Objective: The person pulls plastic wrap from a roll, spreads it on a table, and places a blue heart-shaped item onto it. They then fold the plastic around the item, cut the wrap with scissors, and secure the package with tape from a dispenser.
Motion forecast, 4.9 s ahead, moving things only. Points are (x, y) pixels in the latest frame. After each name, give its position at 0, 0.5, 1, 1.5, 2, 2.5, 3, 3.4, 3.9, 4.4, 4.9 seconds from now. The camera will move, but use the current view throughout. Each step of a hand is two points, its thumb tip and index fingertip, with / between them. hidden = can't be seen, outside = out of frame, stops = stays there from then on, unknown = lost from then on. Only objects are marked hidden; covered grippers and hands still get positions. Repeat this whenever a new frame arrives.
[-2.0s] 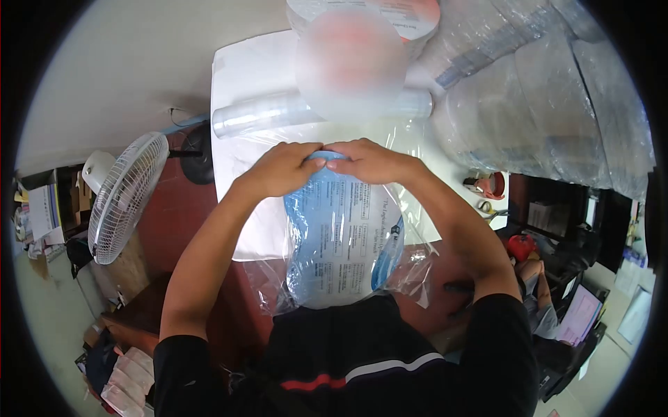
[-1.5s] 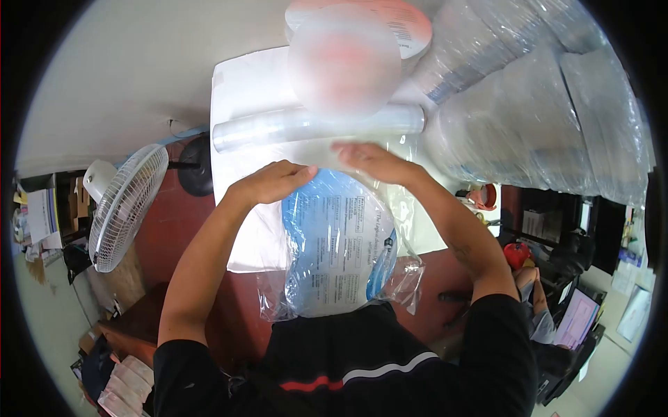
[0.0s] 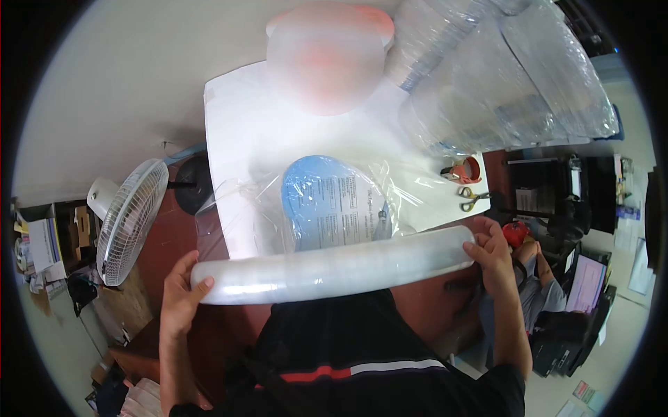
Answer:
roll of clear plastic wrap: (334, 271) (333, 307) (344, 318) (349, 320) (349, 307) (344, 307) (339, 310) stops
yellow-handled scissors: (473, 197) (473, 197) (473, 197) (473, 197) (473, 197) (473, 197) (473, 201) (475, 258) (438, 295) (430, 297) (430, 305)
left hand: (211, 280)/(197, 255) (226, 323)/(201, 287) (242, 334)/(210, 308) (267, 329)/(245, 308) (304, 321)/(323, 304) (316, 323)/(318, 309) (316, 327)/(315, 311) (316, 326)/(317, 310) stops
right hand: (466, 243)/(476, 219) (457, 299)/(475, 262) (450, 299)/(450, 278) (431, 311)/(432, 294) (423, 298)/(421, 286) (463, 230)/(461, 228) (465, 194)/(469, 202) (473, 268)/(473, 253) (451, 308)/(445, 290) (445, 308)/(440, 296) (442, 322)/(438, 301)

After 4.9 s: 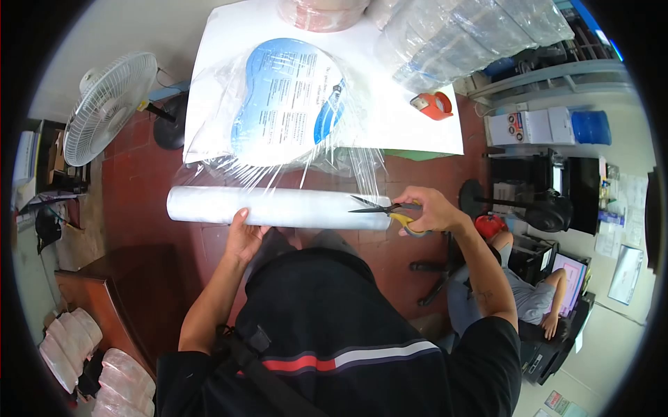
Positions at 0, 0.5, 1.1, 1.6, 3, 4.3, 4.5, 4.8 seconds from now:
roll of clear plastic wrap: (279, 207) (272, 208) (252, 226) (237, 245) (120, 236) (414, 120) (424, 112) (423, 109)
yellow-handled scissors: (388, 211) (348, 209) (191, 206) (167, 227) (454, 148) (454, 103) stops
left hand: (245, 208)/(257, 199) (247, 211)/(257, 200) (252, 231)/(258, 221) (243, 250)/(246, 237) (65, 309)/(73, 162) (414, 100)/(409, 112) (420, 105)/(414, 116) (423, 151)/(417, 162)
right hand: (404, 231)/(399, 203) (363, 232)/(365, 204) (195, 226)/(203, 209) (176, 242)/(179, 225) (448, 155)/(456, 152) (459, 111)/(461, 105) (453, 142)/(454, 120) (449, 137)/(452, 116)

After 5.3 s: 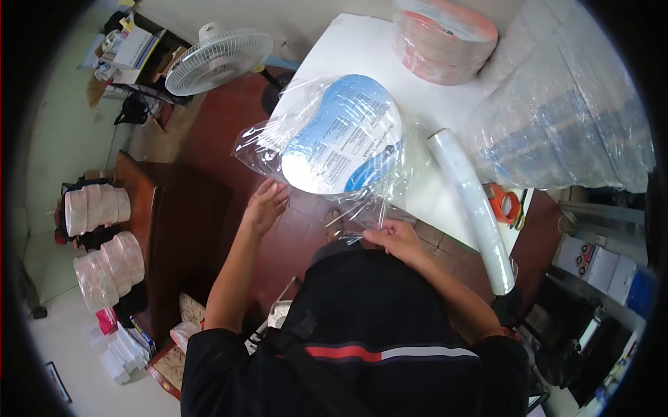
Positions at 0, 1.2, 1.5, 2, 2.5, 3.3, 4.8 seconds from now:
blue and white heart-shaped stack: (344, 137) (344, 137) (348, 141) (332, 100) (335, 127) (319, 98) (319, 98)
left hand: (275, 185)/(274, 182) (283, 185)/(316, 190) (306, 173)/(329, 166) (244, 102)/(268, 91) (280, 68)/(303, 72) (224, 134)/(220, 125) (255, 37)/(251, 28)
right hand: (368, 234)/(374, 236) (412, 78)/(417, 89) (360, 83)/(355, 102) (412, 66)/(386, 73) (409, 124)/(399, 125) (362, 158)/(369, 154) (358, 46)/(349, 40)

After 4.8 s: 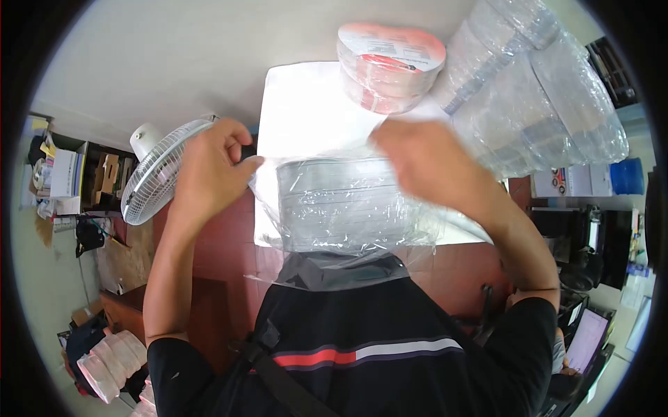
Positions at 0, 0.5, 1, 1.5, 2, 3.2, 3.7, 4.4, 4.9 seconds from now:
blue and white heart-shaped stack: (344, 204) (344, 204) (344, 204) (344, 204) (344, 208) (342, 204) (346, 195) (343, 190) (340, 188)
left hand: (249, 159)/(239, 148) (260, 228)/(274, 179) (273, 239)/(297, 163) (203, 167)/(193, 151) (339, 215)/(358, 197) (343, 220)/(354, 196) (329, 184)/(336, 161) (352, 219)/(350, 176) (350, 218)/(349, 175)
right hand: (397, 154)/(383, 147) (426, 210)/(418, 178) (419, 227)/(409, 181) (503, 156)/(499, 152) (363, 221)/(350, 201) (345, 193)/(353, 193) (350, 156)/(356, 156) (353, 125)/(351, 117) (344, 90)/(330, 82)

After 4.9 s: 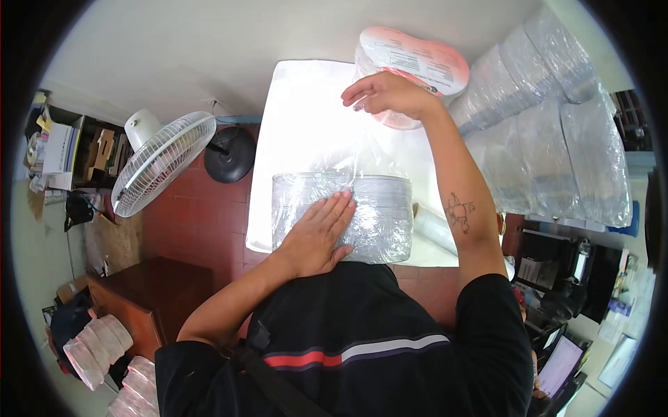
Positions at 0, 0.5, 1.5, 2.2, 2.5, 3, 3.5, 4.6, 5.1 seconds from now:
orange tape dispenser: (501, 225) (501, 225) (501, 225) (501, 225) (501, 225) (501, 225) (494, 228) (390, 253) (386, 250)
left hand: (349, 247)/(353, 204) (349, 251)/(351, 204) (339, 224)/(342, 217) (355, 220)/(372, 188) (323, 268)/(344, 237) (343, 257)/(345, 249) (353, 245)/(351, 242) (366, 199)/(355, 225) (363, 207)/(361, 216)
right hand: (361, 110)/(345, 96) (344, 108)/(334, 106) (362, 249)/(347, 240) (349, 274)/(345, 253) (341, 277)/(346, 253) (484, 245)/(494, 235) (498, 240)/(497, 232) (418, 249)/(381, 231) (400, 239)/(390, 241)

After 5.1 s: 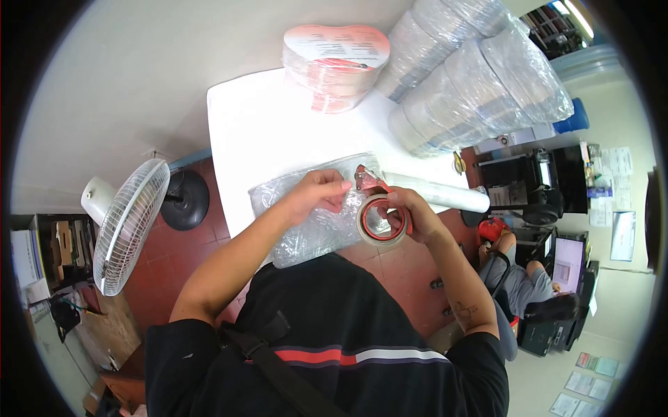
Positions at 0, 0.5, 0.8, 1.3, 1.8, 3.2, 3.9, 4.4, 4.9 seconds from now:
orange tape dispenser: (382, 208) (385, 217) (381, 220) (380, 227) (386, 228) (385, 227) (391, 230) (385, 224) (401, 238)
left hand: (347, 181)/(347, 191) (349, 210)/(354, 194) (352, 206)/(358, 199) (351, 214)/(353, 208) (346, 216)/(347, 212) (354, 216)/(356, 211) (344, 201)/(342, 199) (367, 219)/(367, 210) (363, 217)/(362, 212)
right hand: (390, 194)/(380, 202) (397, 202)/(378, 213) (395, 205)/(373, 218) (394, 209)/(371, 224) (402, 208)/(373, 216) (386, 234)/(385, 225) (399, 233)/(390, 224) (390, 231)/(387, 217) (411, 236)/(397, 230)

